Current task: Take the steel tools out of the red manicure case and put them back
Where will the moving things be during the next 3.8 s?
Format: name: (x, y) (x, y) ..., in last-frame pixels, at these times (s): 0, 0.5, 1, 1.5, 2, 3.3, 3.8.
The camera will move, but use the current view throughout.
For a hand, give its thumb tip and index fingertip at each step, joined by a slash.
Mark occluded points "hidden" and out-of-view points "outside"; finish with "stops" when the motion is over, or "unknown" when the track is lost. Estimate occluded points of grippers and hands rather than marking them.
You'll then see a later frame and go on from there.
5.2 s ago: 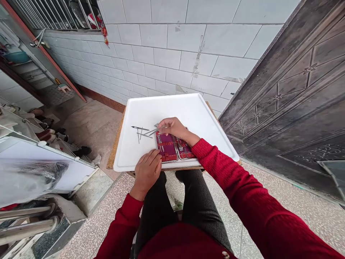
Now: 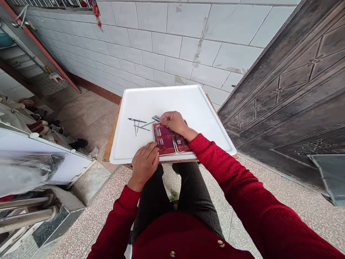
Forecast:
thin steel pick: (135, 129) (135, 129) (137, 130) (146, 125) (163, 128) (162, 127) (160, 131)
right hand: (158, 121)/(160, 124) (143, 127)/(145, 131) (135, 127)/(137, 125) (143, 120)/(148, 121) (158, 119)/(165, 121) (156, 121)/(160, 123) (161, 126)/(160, 128)

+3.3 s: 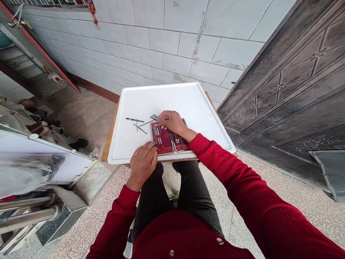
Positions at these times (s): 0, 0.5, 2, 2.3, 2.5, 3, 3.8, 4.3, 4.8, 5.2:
short slim steel pick: (137, 126) (137, 126) (138, 129) hidden hidden hidden hidden hidden (151, 124) (155, 122)
right hand: (153, 120)/(158, 122) (159, 125)/(158, 128) (138, 125)/(139, 121) (139, 127)/(139, 124) (143, 126)/(144, 129) (143, 125)/(143, 125) (142, 130)/(143, 132) (150, 132)/(151, 133) (152, 127)/(153, 126) (157, 122)/(156, 120)

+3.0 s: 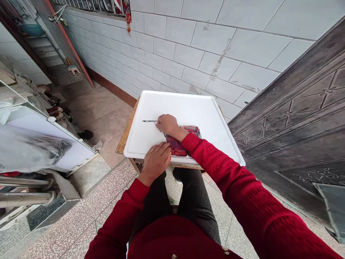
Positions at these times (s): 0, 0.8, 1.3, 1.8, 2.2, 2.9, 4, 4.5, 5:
short slim steel pick: hidden hidden hidden (169, 124) (175, 123) (174, 125) (176, 125) (176, 129) (176, 133)
right hand: (159, 124)/(159, 125) (159, 129)/(160, 131) (166, 133)/(166, 133) (169, 128)/(171, 127) (177, 124)/(175, 122) (173, 128)/(173, 124) (172, 129)/(174, 122) (174, 127)/(173, 128) (173, 129)/(175, 133)

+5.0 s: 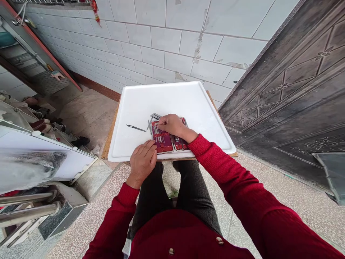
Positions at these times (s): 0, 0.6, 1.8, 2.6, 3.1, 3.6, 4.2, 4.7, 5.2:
long flat steel manicure tool: (149, 125) (149, 125) (147, 127) (146, 123) (159, 114) (166, 120) (165, 124) (163, 125) (163, 126)
right hand: (158, 126)/(160, 129) (157, 121)/(158, 124) (152, 121)/(153, 123) (153, 117)/(152, 120) (152, 115)/(157, 112) (159, 110)/(166, 110) (156, 116)/(164, 116) (156, 116)/(162, 120) (162, 117)/(164, 121)

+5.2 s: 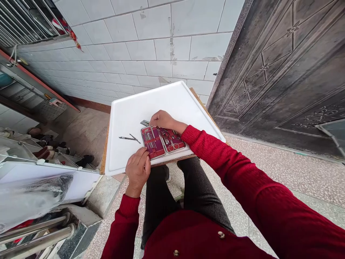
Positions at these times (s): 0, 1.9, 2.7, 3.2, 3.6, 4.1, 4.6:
slim steel cuticle pusher: (135, 138) (133, 138) (144, 127) (150, 123) (151, 124) (151, 125) (135, 136)
left hand: (147, 157)/(150, 152) (147, 159)/(151, 154) (147, 158)/(150, 153) (147, 157)/(150, 153) (147, 157)/(150, 152) (147, 157)/(150, 153) (137, 138)/(138, 135)
right hand: (150, 124)/(152, 127) (137, 141)/(133, 139) (141, 124)/(145, 123) (149, 127)/(146, 118) (149, 130)/(147, 124) (149, 123)/(149, 119) (140, 136)/(144, 131)

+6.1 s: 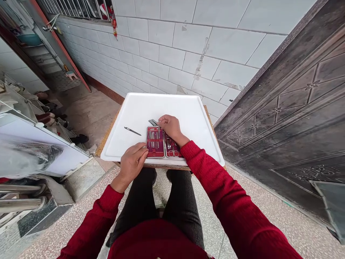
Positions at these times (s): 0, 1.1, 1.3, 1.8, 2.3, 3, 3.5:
pointed steel nail file: (133, 131) (133, 131) (133, 131) (133, 131) (132, 132) (143, 125) (157, 128)
right hand: (157, 123)/(159, 123) (155, 127)/(159, 133) (155, 125)/(160, 132) (140, 134)/(141, 136) (137, 133)/(136, 132) (144, 129)/(146, 129) (155, 130)/(158, 128)

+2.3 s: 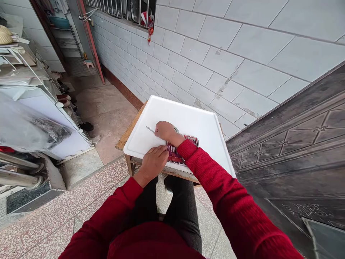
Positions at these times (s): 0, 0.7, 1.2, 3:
pointed steel nail file: (153, 131) (169, 127) (180, 133) (182, 133)
right hand: (158, 133)/(156, 132) (169, 131)/(170, 132) (179, 134)/(181, 133) (182, 135)/(181, 124)

